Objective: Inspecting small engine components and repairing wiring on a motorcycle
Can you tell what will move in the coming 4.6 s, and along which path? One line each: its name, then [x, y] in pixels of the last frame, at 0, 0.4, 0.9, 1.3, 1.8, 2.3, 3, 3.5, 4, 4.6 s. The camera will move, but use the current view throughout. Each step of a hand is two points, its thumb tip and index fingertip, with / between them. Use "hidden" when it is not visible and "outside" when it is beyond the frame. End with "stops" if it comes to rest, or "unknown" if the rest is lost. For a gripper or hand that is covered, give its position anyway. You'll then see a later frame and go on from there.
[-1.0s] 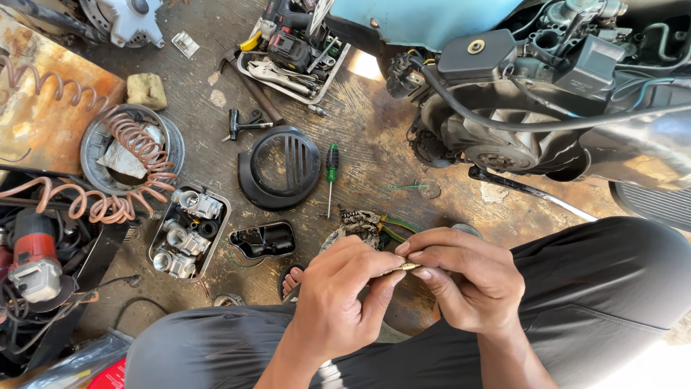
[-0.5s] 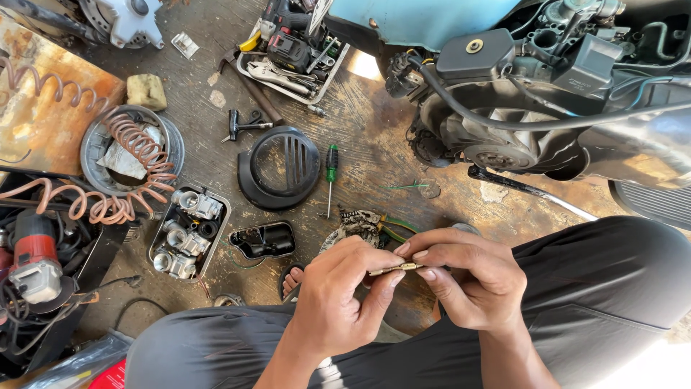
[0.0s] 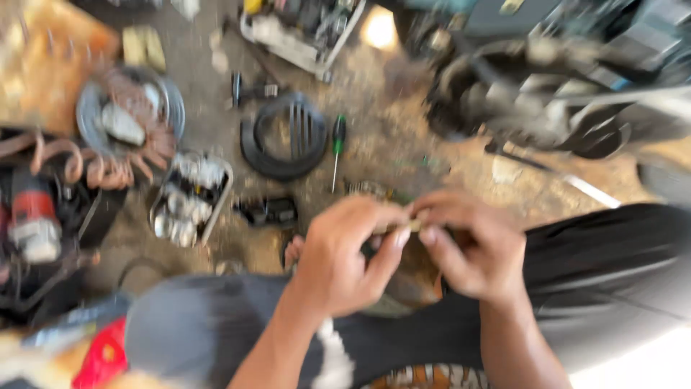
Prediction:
long brass jet tube: [397, 228] [372, 211] [374, 216] [391, 237] [393, 243] [408, 252] stops
small brass jet: [419, 225] [395, 206] [399, 213] [413, 237] [446, 243] [441, 250] [432, 252] [429, 249] [429, 247] [435, 242]
left hand: [401, 234]/[404, 224] [375, 213]/[375, 211] [377, 221]/[376, 217] [391, 241]/[389, 239] [395, 249]/[394, 242] [409, 259]/[409, 253] [411, 259]/[409, 251] [413, 256]/[412, 249] [411, 253]/[410, 248] [417, 262]/[412, 242]
right hand: [423, 233]/[427, 221] [399, 213]/[402, 205] [399, 218]/[402, 216] [410, 241]/[418, 234] [443, 248]/[449, 241] [440, 253]/[450, 248] [431, 258]/[438, 249] [428, 255]/[432, 247] [426, 256]/[433, 242] [434, 250]/[441, 238]

